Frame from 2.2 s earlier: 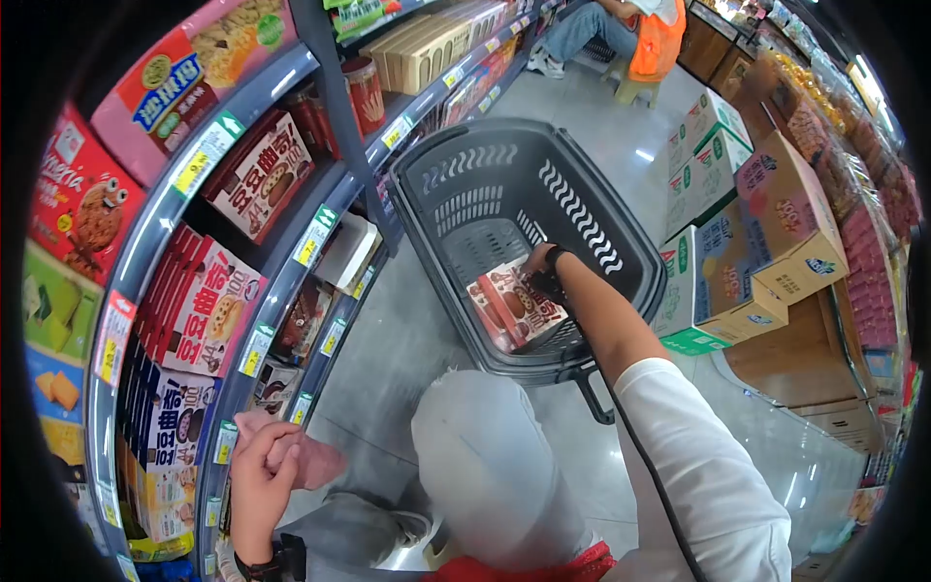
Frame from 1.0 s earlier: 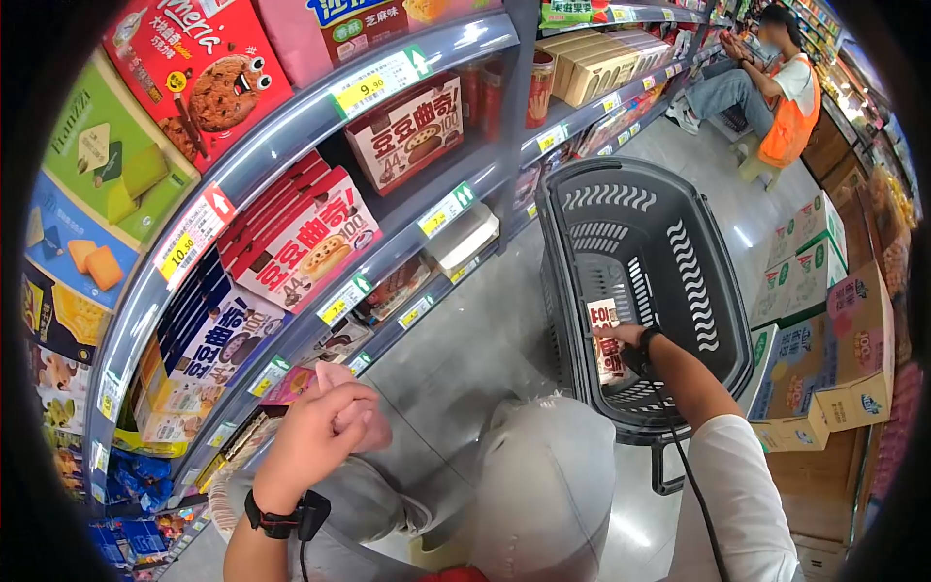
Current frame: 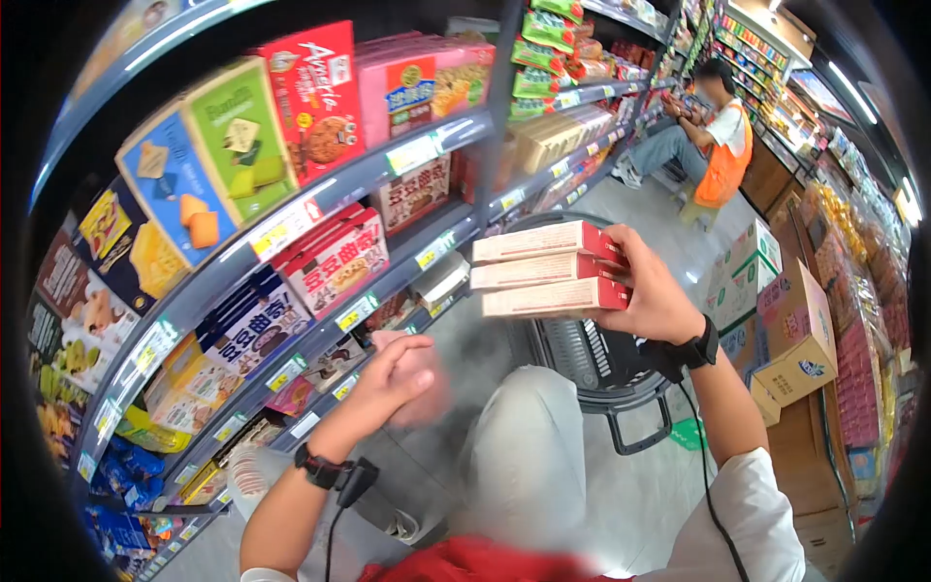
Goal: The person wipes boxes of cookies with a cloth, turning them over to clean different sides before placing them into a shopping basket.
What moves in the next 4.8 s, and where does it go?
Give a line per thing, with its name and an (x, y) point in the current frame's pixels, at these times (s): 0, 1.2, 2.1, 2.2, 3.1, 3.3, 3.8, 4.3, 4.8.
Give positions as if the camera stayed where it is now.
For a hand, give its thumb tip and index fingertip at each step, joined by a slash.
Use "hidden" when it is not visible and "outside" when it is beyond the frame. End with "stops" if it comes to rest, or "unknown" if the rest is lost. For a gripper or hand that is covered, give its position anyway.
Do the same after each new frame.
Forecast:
pink cloth: (416, 387) (380, 368) (387, 375) (388, 376) (395, 380) (397, 384) (396, 383) (398, 383) (390, 382)
stack of brown-and-white cookie boxes: (550, 269) (455, 247) (413, 211) (413, 211) (414, 211) (410, 211) (412, 209) (411, 213) (410, 220)
left hand: (435, 382)/(429, 344) (404, 389)/(384, 347) (408, 398)/(394, 356) (409, 400)/(396, 356) (407, 395)/(398, 356) (410, 396)/(401, 358) (406, 393)/(398, 357) (405, 393)/(399, 357) (395, 397)/(390, 356)
right hand: (594, 310)/(598, 238) (491, 257)/(467, 208) (447, 214)/(412, 177) (448, 215)/(413, 177) (409, 188)/(393, 163) (435, 204)/(397, 172) (434, 202)/(400, 173) (416, 216)/(398, 170) (361, 195)/(362, 178)

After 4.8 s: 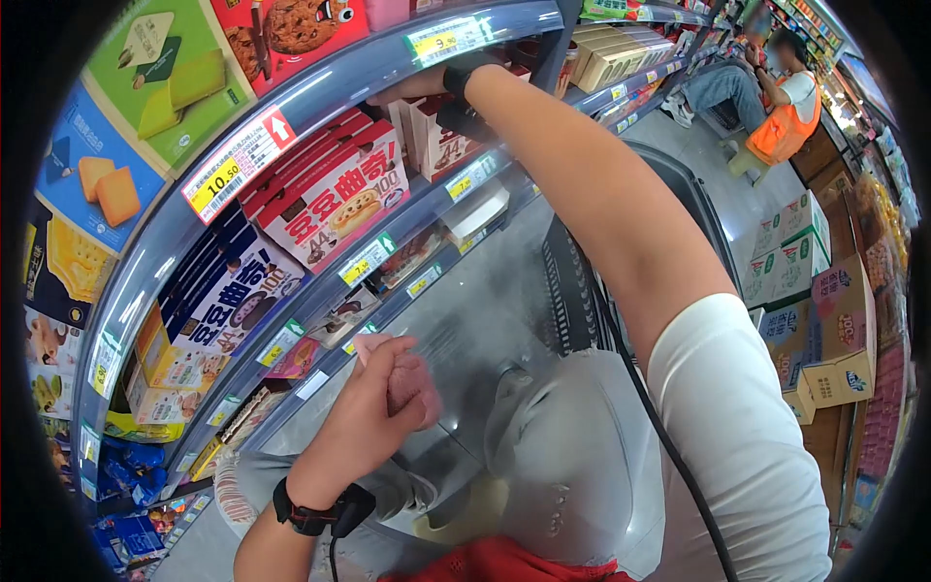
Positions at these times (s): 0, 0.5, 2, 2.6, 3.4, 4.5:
left hand: (418, 402)/(412, 343) (420, 408)/(410, 346) (424, 406)/(414, 345) (424, 409)/(418, 349) (423, 414)/(416, 351) (434, 408)/(430, 350)
right hand: (369, 104)/(371, 84) (364, 100)/(369, 82) (396, 80)/(403, 52) (405, 78)/(401, 45) (413, 76)/(408, 52) (398, 78)/(399, 40)

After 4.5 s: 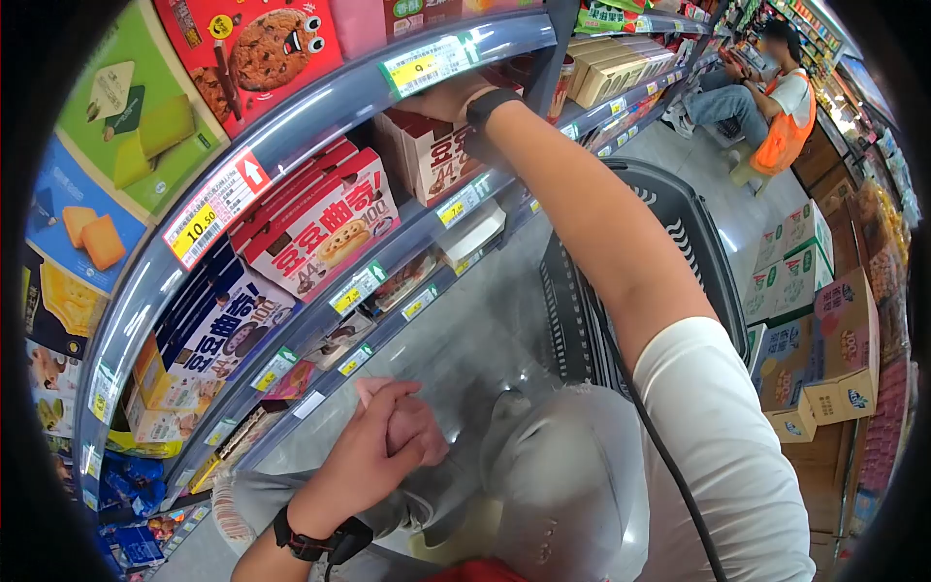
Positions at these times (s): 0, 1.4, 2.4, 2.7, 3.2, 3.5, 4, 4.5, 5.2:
pink cloth: (412, 422) (401, 440) (411, 453) (407, 449) (334, 427) (375, 394) (382, 331) (386, 332) (373, 327)
stack of brown-and-white cookie boxes: (433, 154) (431, 155) (447, 153) (439, 148) (461, 147) (461, 147) (477, 141) (465, 137) (449, 136)
left hand: (419, 446)/(415, 388) (415, 465)/(409, 406) (421, 479)/(422, 420) (417, 476)/(414, 417) (289, 420)/(296, 342) (312, 428)/(289, 343) (423, 117)/(400, 88) (414, 100)/(398, 81) (391, 90)/(374, 77)
right hand: (385, 101)/(387, 60) (358, 105)/(371, 83) (414, 145)/(431, 100) (405, 151)/(412, 98) (336, 369)/(348, 306) (364, 363)/(351, 311) (414, 347)/(407, 321) (401, 377)/(396, 364) (392, 362)/(387, 329)

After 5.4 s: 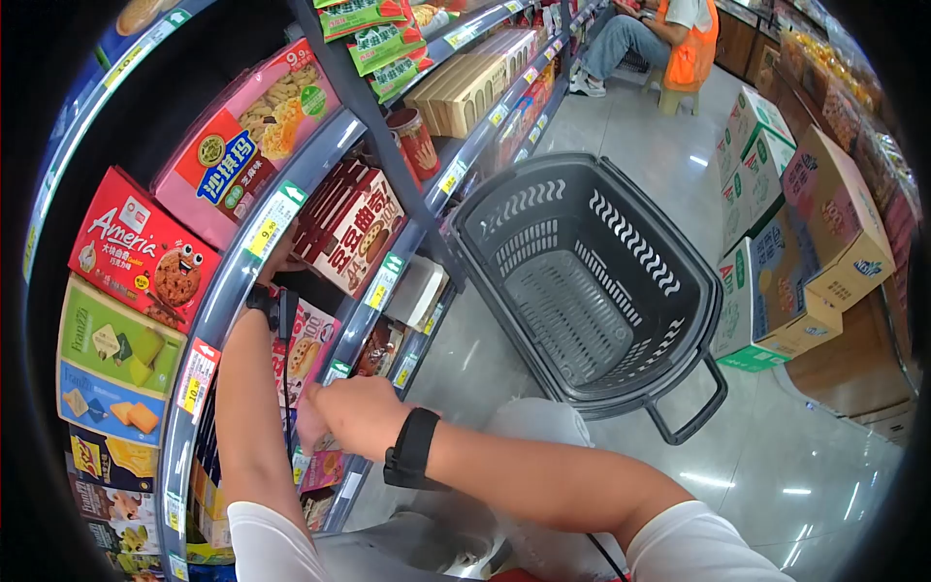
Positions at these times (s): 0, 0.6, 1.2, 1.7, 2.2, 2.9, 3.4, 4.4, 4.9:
left hand: (295, 216)/(280, 213) (313, 202)/(291, 185) (357, 235)/(329, 193) (347, 220)/(317, 190) (347, 221)/(322, 194) (302, 201)/(284, 187) (279, 199)/(264, 199) (283, 217)/(272, 209) (349, 201)/(316, 178)

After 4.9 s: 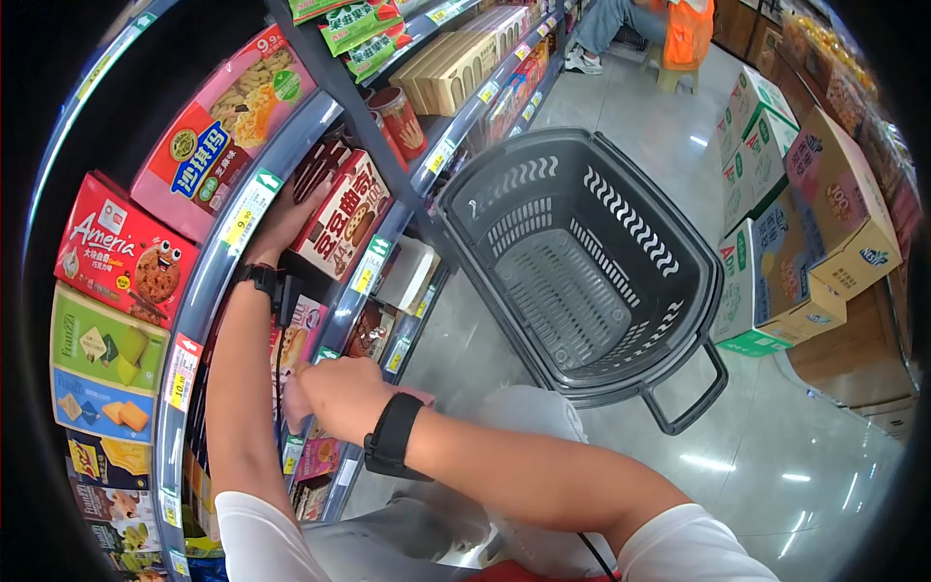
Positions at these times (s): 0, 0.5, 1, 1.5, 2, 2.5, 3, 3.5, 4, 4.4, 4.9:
left hand: (328, 185)/(297, 163) (322, 191)/(301, 172) (311, 190)/(285, 174) (333, 172)/(304, 147) (344, 165)/(330, 146) (338, 163)/(330, 150) (297, 194)/(276, 184) (284, 194)/(266, 184) (286, 191)/(265, 176) (306, 186)/(296, 169) (317, 189)/(293, 162)
right hand: (320, 408)/(321, 422) (319, 399)/(319, 394) (320, 397)/(313, 382) (323, 392)/(313, 376) (330, 394)/(317, 377) (326, 394)/(316, 380) (315, 401)/(316, 388) (319, 400)/(313, 383) (324, 400)/(314, 376) stops

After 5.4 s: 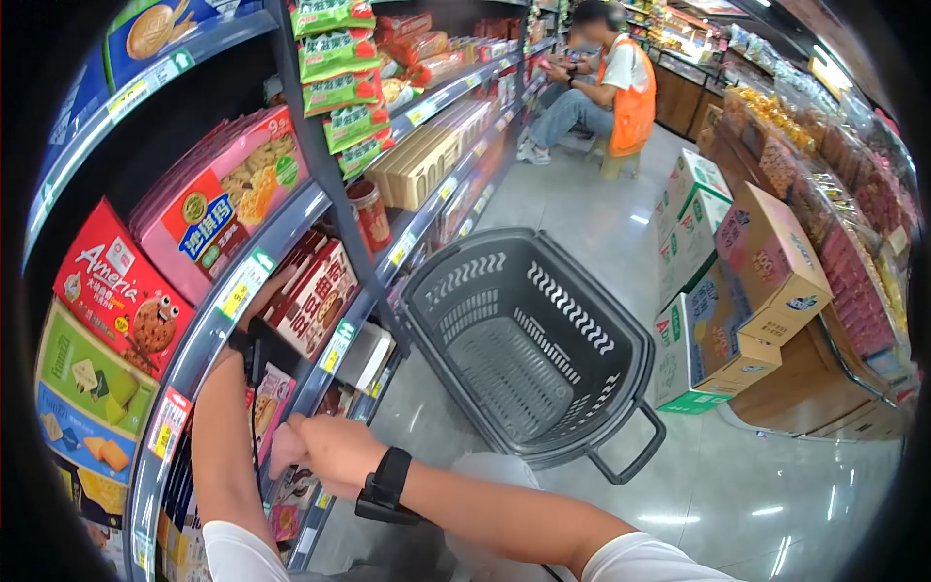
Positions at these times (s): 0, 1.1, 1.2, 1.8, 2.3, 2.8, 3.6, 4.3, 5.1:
pink cloth: (285, 448) (298, 362) (304, 360) (310, 377) (318, 373) (302, 394) (273, 503) (224, 439) (291, 474)
stack of brown-and-white cookie boxes: (311, 297) (314, 284) (311, 284) (237, 383) stops
pink-and-white cookie box: (272, 400) hidden hidden (244, 407) (249, 410) (254, 413) (298, 544) (263, 515) (229, 490)
left hand: (289, 261)/(272, 246) (284, 266)/(271, 259) (278, 263)/(271, 262) (250, 447)/(210, 406) (242, 449)/(222, 426) (246, 455)/(228, 434) (257, 566)/(278, 508) (232, 552)/(237, 499) (236, 539)/(215, 508)
right hand: (305, 449)/(300, 432) (300, 342)/(298, 329) (305, 337)/(305, 319) (296, 347)/(296, 321) (303, 343)/(305, 320) (286, 394)/(276, 353) (263, 518)/(231, 485) (230, 475)/(227, 398) (245, 414)/(229, 419)

